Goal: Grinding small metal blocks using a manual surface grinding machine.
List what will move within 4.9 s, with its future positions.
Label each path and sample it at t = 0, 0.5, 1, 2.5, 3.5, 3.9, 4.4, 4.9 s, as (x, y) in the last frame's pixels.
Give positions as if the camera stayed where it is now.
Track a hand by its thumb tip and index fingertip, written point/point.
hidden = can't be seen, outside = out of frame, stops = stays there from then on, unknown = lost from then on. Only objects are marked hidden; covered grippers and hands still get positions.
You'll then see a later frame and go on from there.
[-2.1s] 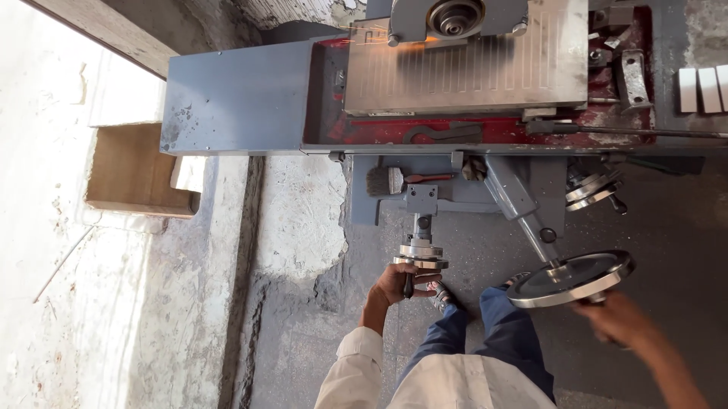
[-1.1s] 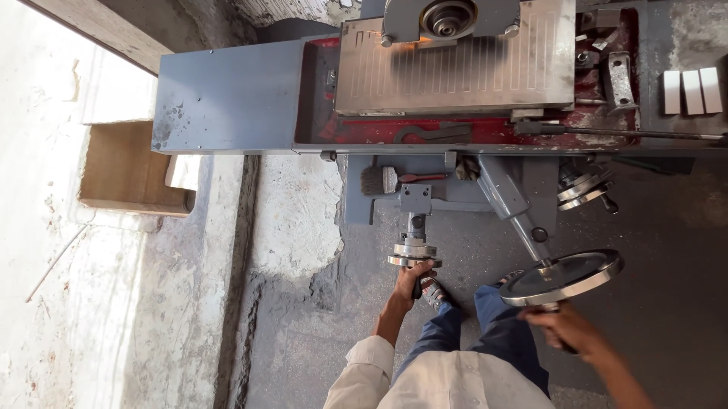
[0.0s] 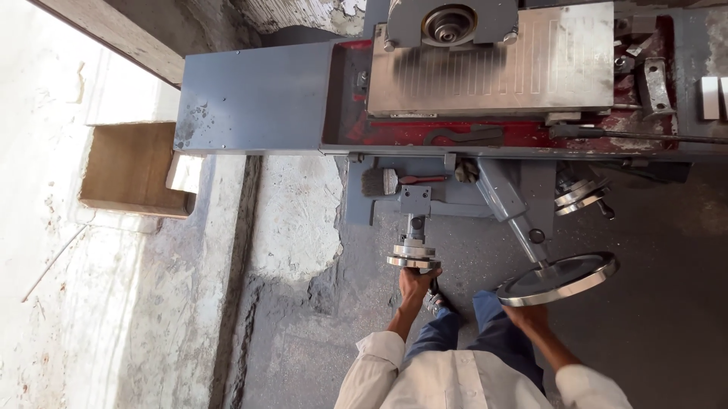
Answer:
left hand: (439, 271)/(425, 262) (425, 269)/(418, 261) (380, 258)/(389, 262) (409, 255)/(388, 246) (397, 251)/(424, 262) (398, 251)/(422, 257) (430, 257)/(426, 256) (444, 259)/(423, 256)
right hand: (509, 299)/(517, 310) (503, 316)/(507, 323) (587, 281)/(599, 290) (500, 303)/(507, 316) (551, 280)/(559, 282) (494, 304)/(498, 310) (563, 291)/(571, 304) (500, 301)/(507, 312)

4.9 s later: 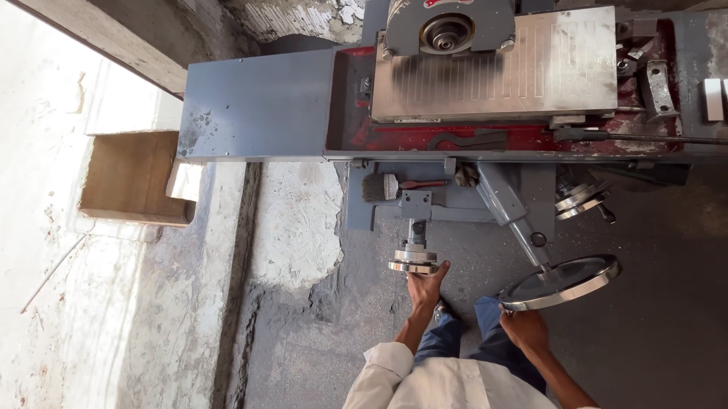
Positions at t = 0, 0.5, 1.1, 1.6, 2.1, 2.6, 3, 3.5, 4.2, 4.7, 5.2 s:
left hand: (447, 266)/(426, 263) (435, 278)/(429, 268) (441, 277)/(429, 268) (427, 271)/(414, 262) (423, 272)/(416, 263) (407, 264)/(397, 260) (390, 257)/(405, 261) (417, 264)/(396, 256) (395, 257)/(418, 275) (408, 276)/(433, 272) (436, 279)/(432, 275)
right hand: (503, 309)/(510, 320) (585, 284)/(595, 297) (517, 316)/(520, 319) (508, 307)/(512, 301) (597, 279)/(602, 283) (506, 312)/(516, 326) (582, 276)/(591, 273) (510, 313)/(518, 318) (511, 301)/(522, 301) (608, 285)/(620, 294) (511, 319)/(517, 326)

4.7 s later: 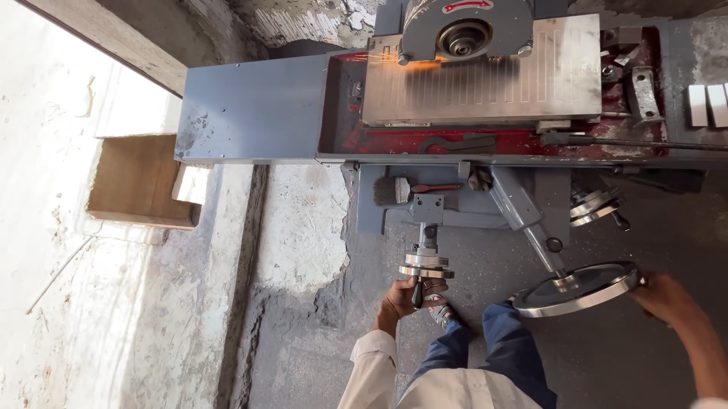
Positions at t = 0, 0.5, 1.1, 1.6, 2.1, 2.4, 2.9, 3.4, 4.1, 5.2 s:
left hand: (413, 277)/(437, 273) (441, 281)/(435, 276) (446, 282)/(449, 273) (439, 283)/(432, 271) (412, 278)/(394, 271) (394, 272)/(394, 271) (402, 257)/(407, 261) (394, 260)/(431, 274) (431, 265)/(430, 264) (446, 281)/(438, 267)
right hand: (612, 288)/(624, 297) (515, 321)/(521, 329) (515, 323)/(519, 328) (580, 305)/(590, 318) (512, 319)/(519, 325) (592, 284)/(599, 289) (502, 319)/(515, 337) (608, 283)/(616, 276) (599, 280)/(610, 276) (533, 294)/(543, 287)

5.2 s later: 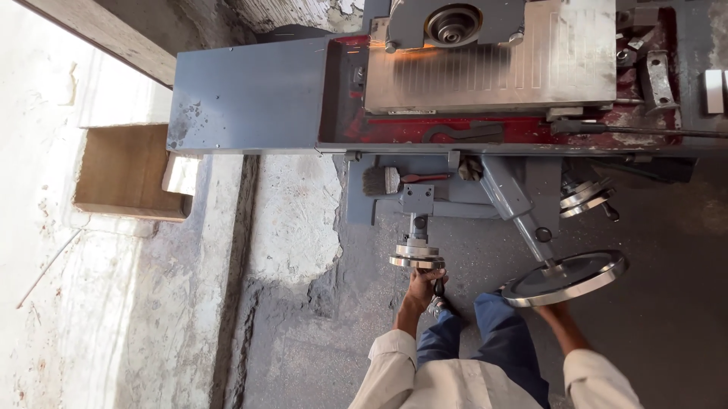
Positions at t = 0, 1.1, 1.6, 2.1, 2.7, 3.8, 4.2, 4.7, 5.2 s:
left hand: (443, 271)/(435, 257) (411, 265)/(392, 262) (445, 271)/(451, 288) (446, 272)/(453, 286) (405, 261)/(407, 275) (453, 261)/(453, 272) (446, 262)/(448, 277) (416, 267)/(417, 271) (450, 261)/(427, 263)
right hand: (530, 282)/(540, 276) (520, 312)/(533, 322) (509, 302)/(517, 301) (589, 294)/(596, 292) (570, 301)/(587, 323) (510, 310)/(521, 329) (540, 307)/(550, 323) (504, 311)/(507, 311) (581, 293)/(588, 302)

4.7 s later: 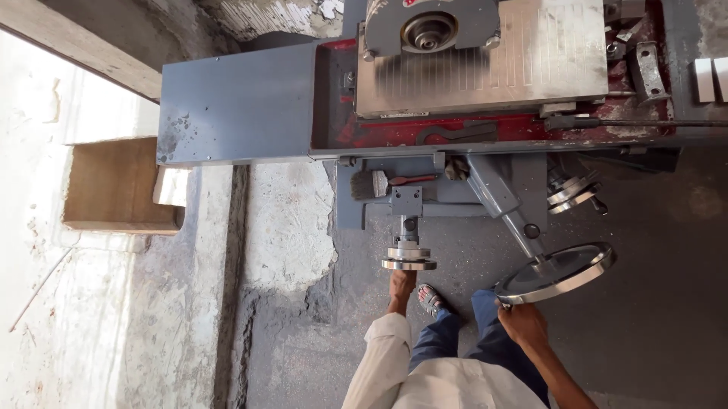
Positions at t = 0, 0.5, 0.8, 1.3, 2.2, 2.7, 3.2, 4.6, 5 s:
left hand: (414, 267)/(414, 271) (445, 259)/(424, 262) (380, 252)/(420, 265) (413, 274)/(376, 254) (442, 266)/(416, 269) (440, 260)/(428, 268) (390, 264)/(429, 276) (390, 266)/(387, 268) (436, 274)/(383, 266)
right hand: (501, 308)/(505, 308) (576, 287)/(584, 296) (494, 297)/(506, 314) (560, 267)/(571, 260) (490, 308)/(499, 321) (574, 272)/(585, 285) (553, 271)/(561, 279) (523, 284)/(532, 280) (517, 309)/(515, 313)

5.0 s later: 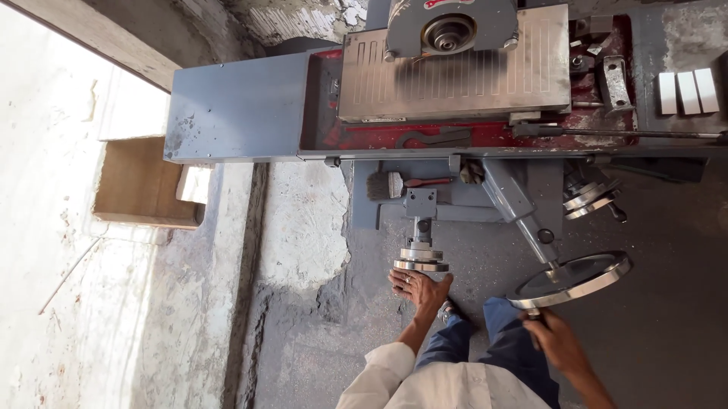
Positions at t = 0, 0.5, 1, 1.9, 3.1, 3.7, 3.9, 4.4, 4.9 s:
left hand: (448, 277)/(395, 267) (454, 263)/(442, 272) (402, 266)/(444, 281) (404, 272)/(391, 260) (455, 270)/(437, 272) (424, 260)/(443, 274) (387, 263)/(428, 275) (424, 289)/(387, 261) (411, 292)/(381, 273)
right hand: (529, 314)/(527, 318) (598, 291)/(607, 304) (525, 309)/(534, 313) (581, 305)/(590, 303) (509, 310)/(521, 327) (523, 301)/(532, 298) (520, 308)/(529, 306) (508, 325)/(509, 329) (595, 295)/(603, 303)

